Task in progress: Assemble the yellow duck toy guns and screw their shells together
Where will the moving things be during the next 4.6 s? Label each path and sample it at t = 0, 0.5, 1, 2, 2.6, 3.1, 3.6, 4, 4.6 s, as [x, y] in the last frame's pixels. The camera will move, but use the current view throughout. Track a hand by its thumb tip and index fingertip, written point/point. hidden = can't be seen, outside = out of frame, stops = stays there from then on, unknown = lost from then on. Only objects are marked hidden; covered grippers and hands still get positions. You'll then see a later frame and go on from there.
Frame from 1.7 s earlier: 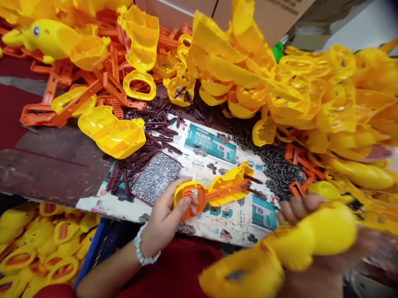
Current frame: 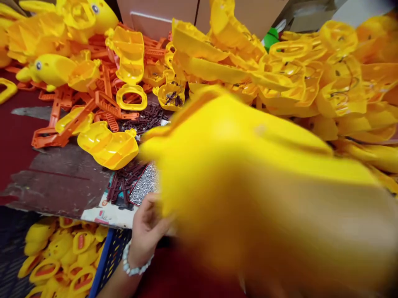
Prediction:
yellow duck gun shell half with orange trigger: [261, 190] [110, 261] [223, 271] [221, 280] [226, 274] [235, 276] [240, 282] [242, 283] [235, 277]
yellow duck gun cover shell half: [249, 157] [97, 244] [198, 262] [201, 281] [204, 271] [213, 275] [218, 280] [220, 282] [212, 276]
right hand: [198, 226]/[191, 211] [205, 245]/[198, 216] [245, 193]/[225, 202] [224, 202]/[210, 207] [213, 205]/[210, 199] [224, 195]/[212, 199] [238, 208]/[223, 198] [244, 206]/[228, 199] [224, 191]/[216, 205]

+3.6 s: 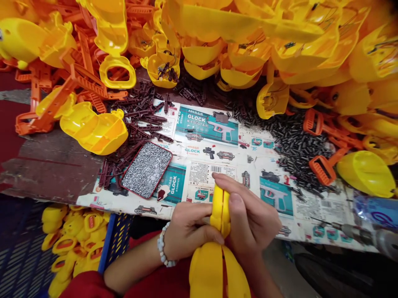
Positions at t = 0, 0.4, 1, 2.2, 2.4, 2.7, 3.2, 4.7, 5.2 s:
yellow duck gun shell half with orange trigger: [233, 272] [235, 273] [228, 266] [217, 190] [214, 186] [212, 186] [209, 185] [221, 180] [215, 180]
yellow duck gun cover shell half: [208, 269] [211, 271] [202, 264] [211, 200] [208, 199] [207, 197] [204, 198] [220, 197] [212, 197]
left hand: [233, 243]/[223, 233] [236, 254]/[226, 234] [224, 219]/[236, 225] [189, 204]/[195, 178] [191, 207]/[194, 178] [182, 215]/[190, 170] [190, 219]/[192, 168] [222, 221]/[202, 173] [203, 205]/[191, 171]
right hand: [235, 194]/[218, 183] [243, 191]/[225, 184] [219, 175]/[211, 191] [197, 215]/[205, 178] [196, 214]/[201, 179] [193, 212]/[201, 178] [191, 210]/[199, 179] [230, 197]/[229, 169] [232, 198]/[224, 175]

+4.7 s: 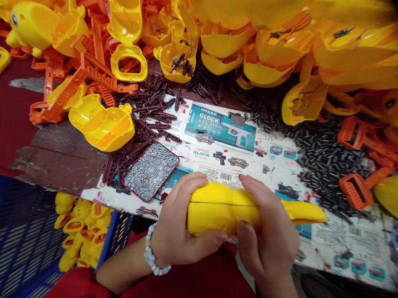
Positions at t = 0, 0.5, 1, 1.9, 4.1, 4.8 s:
yellow duck gun shell half with orange trigger: [233, 196] [224, 193] [243, 187] [223, 196] [231, 181] [226, 234]
yellow duck gun cover shell half: [230, 217] [220, 213] [230, 198] [218, 211] [234, 200] [249, 240]
left hand: [230, 245]/[211, 185] [209, 218]/[197, 179] [211, 195]/[202, 169] [202, 227]/[196, 170] [209, 232]/[190, 189] [233, 257]/[240, 197]
right hand: [242, 218]/[243, 184] [244, 219]/[236, 189] [213, 200]/[225, 180] [205, 233]/[212, 186] [264, 235]/[266, 205] [242, 253]/[252, 201]

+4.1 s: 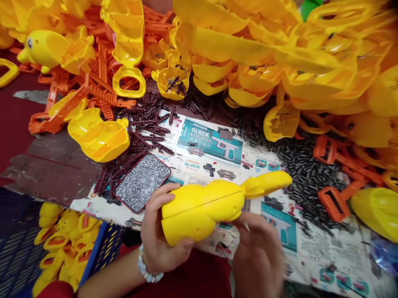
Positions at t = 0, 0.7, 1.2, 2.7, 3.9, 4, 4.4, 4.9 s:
yellow duck gun shell half with orange trigger: [215, 193] [207, 244] [207, 237] [215, 218] [218, 216] [217, 214] [215, 207] [220, 206]
yellow duck gun cover shell half: [216, 211] [228, 250] [226, 245] [208, 234] [215, 239] [214, 238] [214, 227] [220, 227]
left hand: [192, 242]/[177, 200] [212, 266]/[220, 208] outside/[225, 206] [200, 214]/[209, 192] [219, 256]/[205, 205] [217, 257]/[203, 201] [218, 251]/[205, 201] [212, 246]/[203, 197]
right hand: [245, 246]/[247, 217] [222, 263]/[233, 212] [218, 272]/[231, 206] [190, 242]/[198, 209] [237, 223]/[224, 207] [239, 222]/[225, 205] [240, 225]/[228, 204] [240, 220]/[229, 200]

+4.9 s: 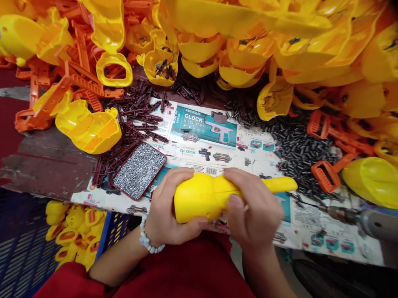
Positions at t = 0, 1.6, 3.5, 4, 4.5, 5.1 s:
yellow duck gun shell half with orange trigger: [215, 184] [218, 179] [144, 229] [184, 175] [216, 197] [215, 193]
yellow duck gun cover shell half: [215, 203] [218, 192] [148, 208] [185, 157] [213, 209] [211, 202]
left hand: [208, 220]/[197, 178] [216, 206]/[214, 185] [164, 254]/[144, 194] [194, 240]/[187, 175] [210, 234]/[199, 170] [192, 195]/[195, 168]

